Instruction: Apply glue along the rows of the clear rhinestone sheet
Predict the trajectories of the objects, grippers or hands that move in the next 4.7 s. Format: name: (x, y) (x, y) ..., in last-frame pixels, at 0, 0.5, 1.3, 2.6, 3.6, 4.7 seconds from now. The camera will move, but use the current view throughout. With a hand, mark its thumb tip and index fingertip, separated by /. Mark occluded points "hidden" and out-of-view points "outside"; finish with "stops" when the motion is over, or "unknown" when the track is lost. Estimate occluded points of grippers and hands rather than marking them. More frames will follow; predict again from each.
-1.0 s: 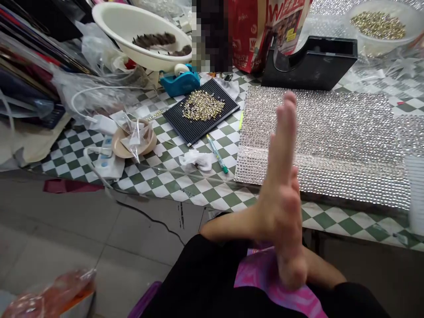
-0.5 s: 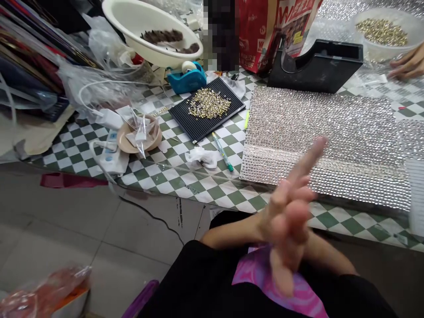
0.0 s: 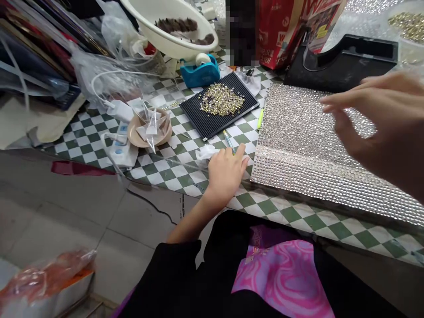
green glue pen: (231, 144) (261, 135) (340, 83) (260, 76) (264, 70) (257, 96)
black ridged tray of gold rhinestones: (219, 106) (219, 106) (219, 106) (220, 104) (218, 128) (225, 149)
left hand: (245, 155)/(243, 148) (241, 153)/(238, 140) (208, 137)/(213, 143) (197, 129)/(189, 108) (202, 167)/(189, 146) (213, 206)/(207, 185)
right hand: (337, 108)/(326, 106) (256, 131)/(249, 128) (312, 85)/(301, 78) (241, 86)/(241, 80) (233, 90)/(237, 90) (234, 106)/(233, 106)

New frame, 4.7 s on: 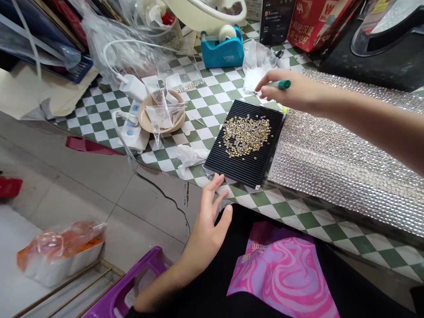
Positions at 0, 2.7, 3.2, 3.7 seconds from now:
green glue pen: (281, 85) hidden hidden outside
crumpled white tissue: (191, 156) (175, 149) (220, 78) hidden
left hand: (228, 202)/(222, 178) (166, 151)/(168, 146) (205, 82)/(212, 70) (246, 74)/(255, 56)

